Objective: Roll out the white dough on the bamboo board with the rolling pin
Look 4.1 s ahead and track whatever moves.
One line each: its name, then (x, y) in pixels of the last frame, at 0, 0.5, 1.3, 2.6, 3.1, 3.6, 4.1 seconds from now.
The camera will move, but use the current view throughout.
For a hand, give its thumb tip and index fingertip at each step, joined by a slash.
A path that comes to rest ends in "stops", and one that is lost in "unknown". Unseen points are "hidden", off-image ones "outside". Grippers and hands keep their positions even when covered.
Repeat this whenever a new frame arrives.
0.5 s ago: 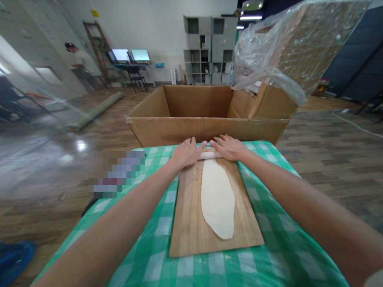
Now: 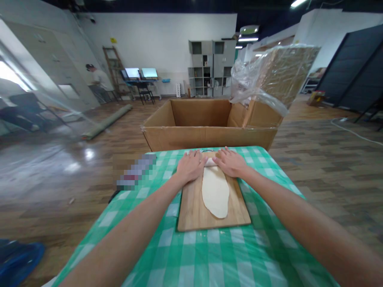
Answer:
wooden rolling pin: (210, 162) (211, 171) (210, 160) (210, 170) (209, 167) (209, 158) (209, 162)
left hand: (206, 159)/(200, 152) (208, 182)/(201, 166) (208, 153)/(200, 148) (211, 181)/(200, 164) (210, 173)/(200, 161) (208, 151)/(199, 146) (209, 161)/(200, 151)
right hand: (213, 159)/(218, 154) (216, 187)/(220, 165) (211, 154)/(216, 148) (214, 185)/(220, 163) (213, 173)/(217, 160) (210, 151)/(213, 146) (214, 159)/(218, 151)

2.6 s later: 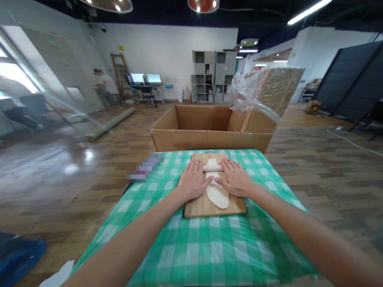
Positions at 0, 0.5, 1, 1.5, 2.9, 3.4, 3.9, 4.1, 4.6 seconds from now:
wooden rolling pin: (212, 168) (211, 166) (211, 159) (211, 162) (211, 167) (211, 165) (212, 174) (213, 177) (214, 167)
left hand: (212, 178)/(203, 163) (211, 171)/(203, 161) (210, 152)/(201, 148) (211, 160)/(203, 152) unknown
right hand: (215, 180)/(221, 162) (215, 171)/(218, 160) (212, 152)/(215, 148) (215, 159)/(219, 152) (213, 157)/(214, 152) (213, 156)/(217, 151) (216, 179)/(221, 164) (218, 186)/(222, 168) (218, 160)/(219, 155)

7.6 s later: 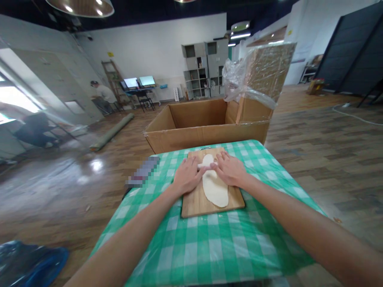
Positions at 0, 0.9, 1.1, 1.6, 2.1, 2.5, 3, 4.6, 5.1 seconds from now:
wooden rolling pin: (207, 167) (203, 165) (201, 162) (202, 162) (204, 166) (209, 161) (211, 155) (209, 173) (207, 166)
left hand: (205, 168)/(200, 159) (199, 166)/(194, 159) (196, 158)/(190, 153) (198, 158)/(192, 154) (201, 169)/(193, 157) (205, 155)/(199, 147) (208, 145)/(200, 139) (202, 165)/(197, 165) (199, 148)/(195, 148)
right hand: (211, 165)/(217, 156) (206, 157)/(207, 150) (201, 151)/(205, 146) (203, 153)/(208, 146) (205, 176)/(215, 159) (212, 157)/(216, 149) (214, 146)/(216, 141) (212, 161)/(218, 159) (209, 148)/(209, 146)

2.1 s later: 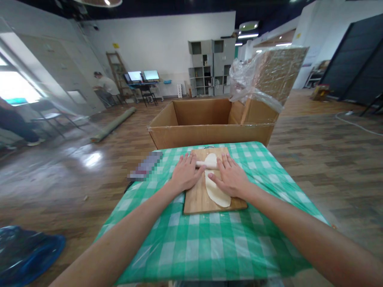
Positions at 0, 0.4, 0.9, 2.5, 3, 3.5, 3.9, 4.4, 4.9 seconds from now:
wooden rolling pin: (207, 165) (212, 160) (214, 154) (211, 172) (210, 165) (211, 167) (212, 175) (214, 176) (211, 164)
left hand: (204, 168)/(196, 155) (209, 154)/(202, 146) (211, 144)/(203, 138) (205, 164)/(200, 163) (202, 147)/(198, 146) unknown
right hand: (209, 175)/(218, 158) (215, 156)/(220, 149) (217, 146)/(219, 140) (215, 160)/(221, 158) (212, 147)/(212, 145) (213, 153)/(218, 153) (214, 175)/(221, 164) (218, 174)/(218, 164) unknown

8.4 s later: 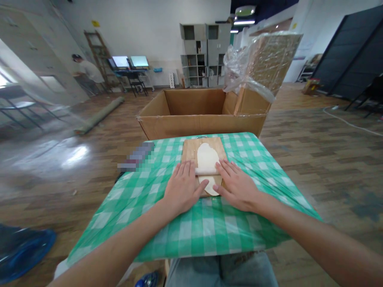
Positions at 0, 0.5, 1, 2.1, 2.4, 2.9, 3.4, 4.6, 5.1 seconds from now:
wooden rolling pin: (206, 171) (206, 154) (205, 156) (207, 178) (207, 182) (203, 183) (201, 178) (201, 185) (201, 186)
left hand: (206, 181)/(196, 164) (203, 145)/(199, 139) (203, 145)/(195, 139) (204, 206)/(196, 179) (203, 212)/(197, 182) (197, 155)/(196, 152) (205, 151)/(200, 148) (202, 143)/(201, 143) (200, 149)/(197, 150)

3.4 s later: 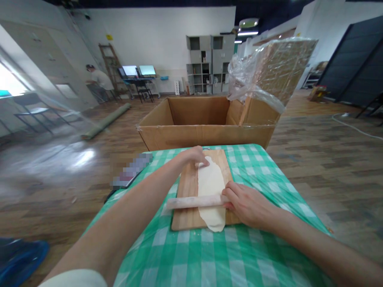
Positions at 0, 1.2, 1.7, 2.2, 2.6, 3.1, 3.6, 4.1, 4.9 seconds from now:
wooden rolling pin: (202, 201) (202, 211) stops
left hand: (208, 166)/(202, 162) (205, 157)/(203, 156) (202, 163)/(199, 164) (206, 160)/(202, 162) (207, 157)/(203, 162) (208, 157)/(206, 158) (210, 159)/(207, 160) (206, 159)/(204, 159) (205, 160)/(204, 161)
right hand: (226, 204)/(227, 204) (226, 215)/(228, 210) (226, 216)/(228, 211) stops

